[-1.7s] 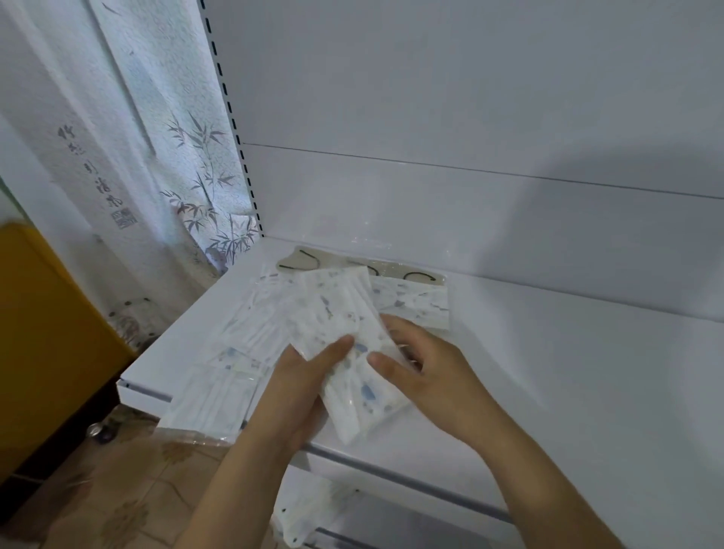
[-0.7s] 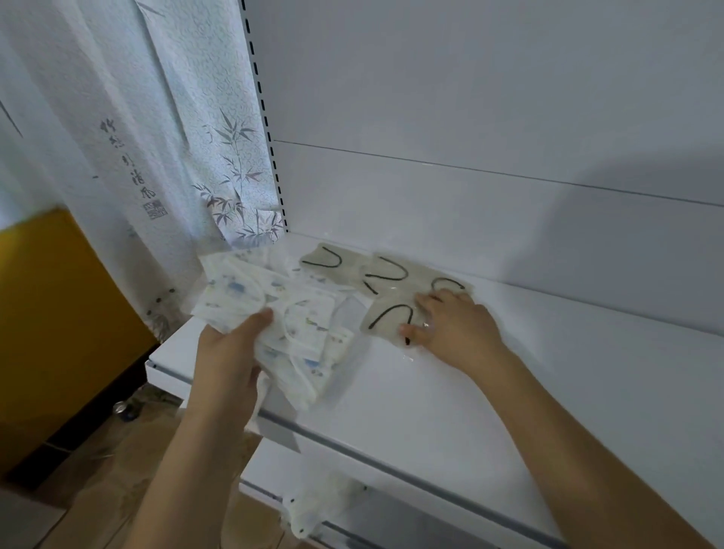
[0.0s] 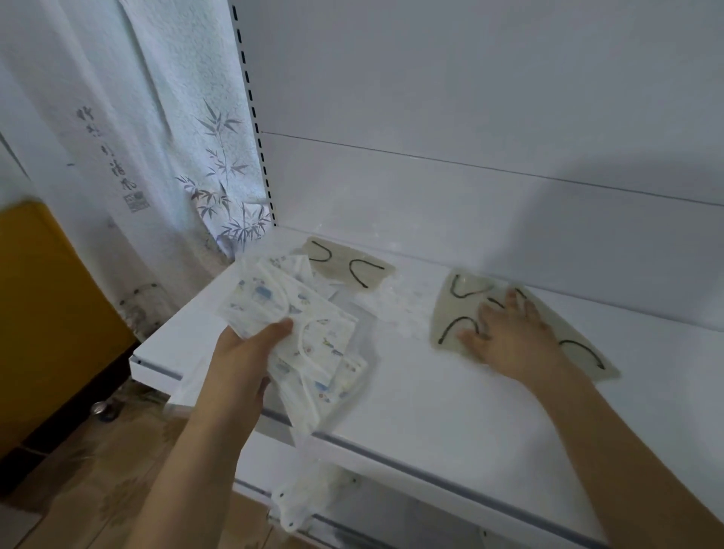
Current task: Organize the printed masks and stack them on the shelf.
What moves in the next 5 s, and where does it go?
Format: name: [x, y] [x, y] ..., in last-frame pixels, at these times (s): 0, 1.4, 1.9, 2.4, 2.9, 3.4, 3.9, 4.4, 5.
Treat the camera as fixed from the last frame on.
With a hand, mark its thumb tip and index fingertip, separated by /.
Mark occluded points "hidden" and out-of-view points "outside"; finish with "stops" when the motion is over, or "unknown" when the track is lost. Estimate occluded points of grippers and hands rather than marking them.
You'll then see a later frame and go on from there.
stack of printed masks: [296, 334] [362, 318] [359, 288] [416, 260] [429, 261] [371, 290] [371, 272] [402, 284] [398, 282]
bunch of grey masks with black loops: [509, 325] [547, 328] stops
wrapped printed mask: [270, 308] [270, 308] [270, 308] [289, 300] [301, 289] [344, 268] [358, 256] hidden hidden
wrapped printed mask: [192, 385] [192, 385] [192, 385] [192, 385] [192, 385] [192, 385] [192, 385] [272, 337] hidden
left hand: [290, 319]/[282, 300] [360, 308]/[362, 291] [292, 360]/[257, 297] [277, 299]/[265, 339] [267, 307]/[278, 308] [331, 291]/[336, 305] [332, 294]/[338, 298] [263, 347]/[258, 344] [307, 269]/[282, 271]
right hand: [465, 331]/[486, 313] [365, 305]/[371, 269] [357, 278]/[357, 271] [416, 248]/[421, 240] [427, 246]/[430, 239] [371, 247]/[349, 267] [399, 240]/[365, 247] [394, 276]/[400, 265] [398, 270]/[412, 260]

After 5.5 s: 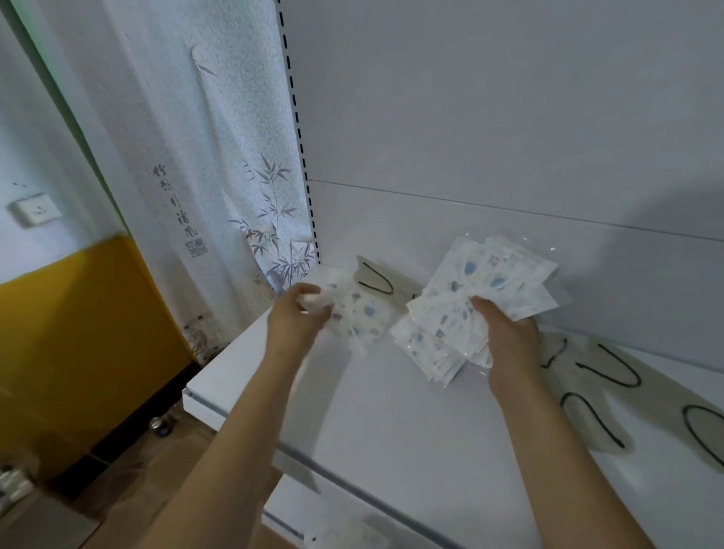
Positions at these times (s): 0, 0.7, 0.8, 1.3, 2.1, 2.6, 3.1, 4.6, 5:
stack of printed masks: [477, 303] [443, 319] [450, 329] [641, 395] outside outside outside stops
bunch of grey masks with black loops: [617, 391] [617, 391] [617, 391] [617, 391] [617, 391] [617, 391] outside [658, 443] outside
left hand: [334, 307]/[324, 294] [405, 289]/[427, 295] [403, 301]/[432, 307] [621, 457]/[609, 378] outside outside outside [671, 404]/[614, 370] outside
right hand: [472, 296]/[490, 280] [442, 317]/[454, 278] [454, 330]/[474, 284] [670, 366]/[693, 347] unknown

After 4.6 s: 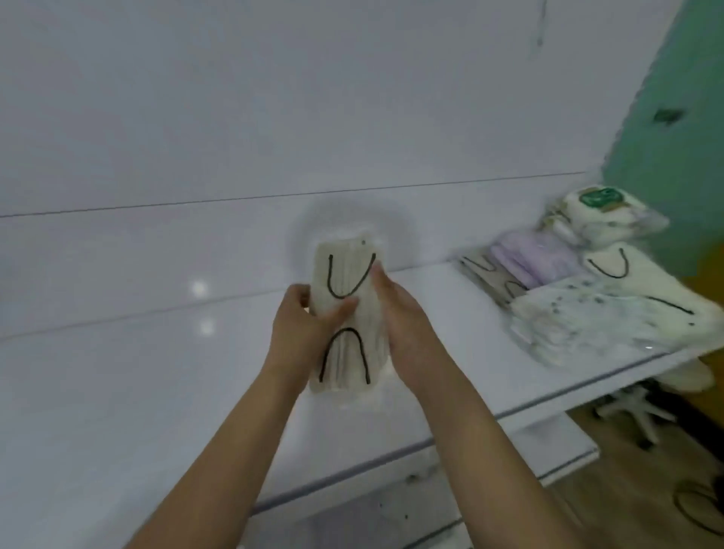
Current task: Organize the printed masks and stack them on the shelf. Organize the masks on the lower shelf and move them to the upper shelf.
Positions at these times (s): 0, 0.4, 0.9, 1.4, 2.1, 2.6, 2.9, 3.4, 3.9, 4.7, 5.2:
bunch of grey masks with black loops: [347, 317] [503, 250] [510, 257] [508, 270] [679, 297] hidden hidden hidden hidden hidden hidden
purple mask: hidden hidden hidden hidden [548, 412] [548, 412] [548, 412] [549, 423] [553, 436] stops
stack of wrapped grey masks: hidden hidden hidden hidden [498, 399] [498, 399] [498, 399] [501, 393] [548, 405] [461, 473] [440, 498]
wrapped grey mask: hidden hidden hidden hidden hidden [451, 446] [451, 446] [451, 446] [451, 446] [451, 446] [461, 432]
left hand: [359, 295]/[330, 292] [487, 283]/[480, 282] [524, 253]/[476, 266] [498, 269]/[456, 268] [639, 464]/[631, 446] [565, 529]/[544, 508] [554, 498]/[549, 486] [509, 416]/[496, 410] [548, 430]/[544, 423] [467, 473]/[457, 478] [434, 500]/[437, 501]
right hand: [367, 267]/[351, 284] [522, 221]/[503, 232] [526, 282]/[508, 252] [516, 240]/[507, 232] [650, 331]/[613, 305] [569, 467]/[552, 437] [549, 448]/[540, 428] [563, 447]/[551, 429] [552, 409]/[539, 410] [483, 441]/[480, 439] [470, 409]/[469, 404]

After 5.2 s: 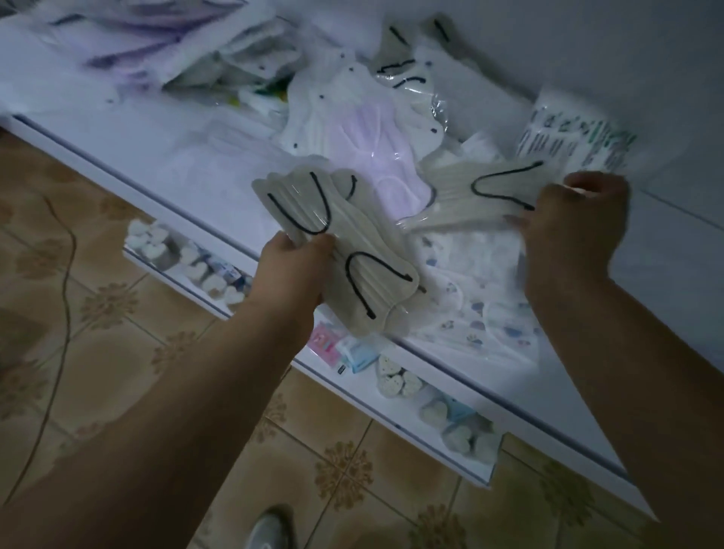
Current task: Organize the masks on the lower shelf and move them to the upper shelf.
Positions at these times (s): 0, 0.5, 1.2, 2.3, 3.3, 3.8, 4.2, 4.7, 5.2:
stack of wrapped grey masks: [339, 243] [409, 242] [478, 225] [425, 214] [375, 231] [328, 235] [344, 237] [325, 246] [329, 232]
wrapped grey mask: [481, 195] [630, 196] hidden hidden hidden hidden hidden hidden hidden
wrapped grey mask: hidden hidden hidden hidden [456, 203] [452, 202] [407, 231] hidden hidden
left hand: [328, 234]/[325, 232] [392, 236]/[394, 217] [476, 242]/[473, 209] [435, 228]/[431, 201] [375, 220]/[367, 210] [329, 216]/[315, 207] [363, 205]/[367, 213] [325, 246]/[313, 241] [347, 219]/[350, 225]
right hand: [549, 186]/[558, 172] [653, 254]/[642, 251] [557, 219]/[641, 174] [581, 168]/[620, 149] [480, 207]/[519, 207] [480, 224]/[500, 229] [423, 268]/[430, 281] [518, 163]/[544, 151] [351, 296]/[342, 297]

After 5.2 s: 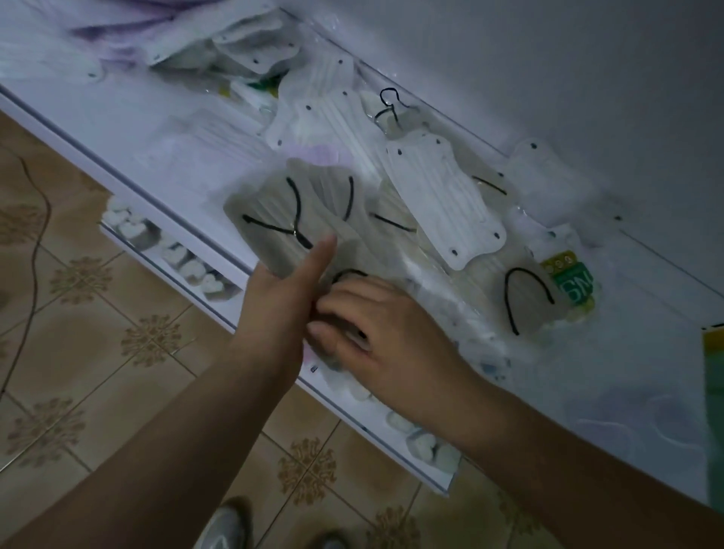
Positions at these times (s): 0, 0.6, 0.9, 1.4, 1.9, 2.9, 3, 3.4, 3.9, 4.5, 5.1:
stack of wrapped grey masks: [305, 243] [308, 260] [316, 256] [294, 245] [304, 228] [311, 238] [294, 236] [306, 246] [283, 249] [283, 243] [267, 218]
wrapped grey mask: [469, 181] [456, 142] [352, 227] hidden hidden hidden hidden hidden hidden hidden hidden
wrapped grey mask: hidden hidden hidden [428, 216] [392, 191] hidden hidden hidden hidden hidden hidden
wrapped grey mask: hidden hidden hidden hidden hidden [479, 277] [479, 277] [419, 184] hidden hidden hidden
left hand: [324, 233]/[328, 238] [313, 253]/[298, 251] [332, 210]/[339, 221] [300, 247]/[289, 243] [307, 198]/[329, 216] [321, 242]/[312, 234] [293, 240]/[277, 233] [304, 233]/[299, 230] [279, 238]/[270, 232] [298, 234]/[278, 226] [292, 208]/[283, 205]
right hand: [317, 315]/[310, 312] [483, 186]/[478, 222] [391, 245]/[380, 248] [448, 223]/[463, 260] [418, 240]/[413, 245] [364, 268]/[378, 226] [417, 273]/[458, 234] [420, 215]/[423, 202] [422, 263]/[444, 233] [388, 243]/[412, 197] [323, 245]/[321, 222]

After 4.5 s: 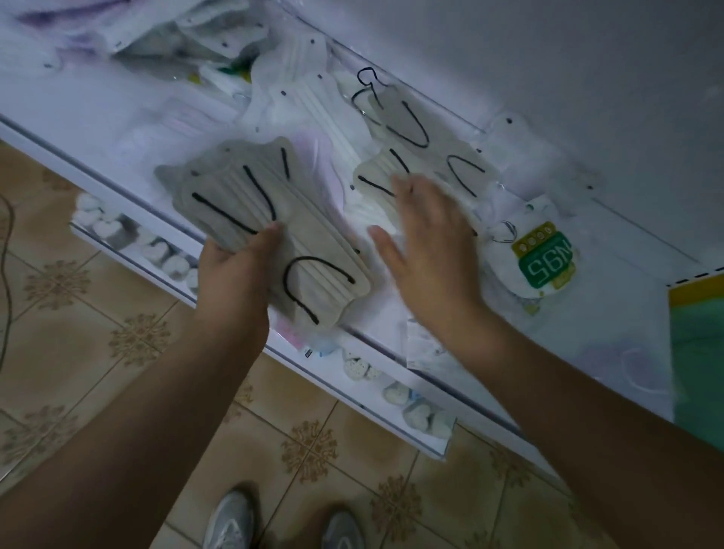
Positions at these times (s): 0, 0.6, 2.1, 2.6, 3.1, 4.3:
stack of wrapped grey masks: [271, 232] [254, 209] [245, 191] [105, 215] hidden hidden
wrapped grey mask: [428, 141] [428, 141] [277, 121] hidden hidden hidden
left hand: [286, 223]/[264, 215] [279, 197]/[269, 194] [238, 148]/[261, 156] [78, 150]/[138, 167] unknown
right hand: [375, 225]/[396, 178] [313, 231]/[309, 209] [297, 164]/[312, 134] [105, 246]/[162, 167] unknown

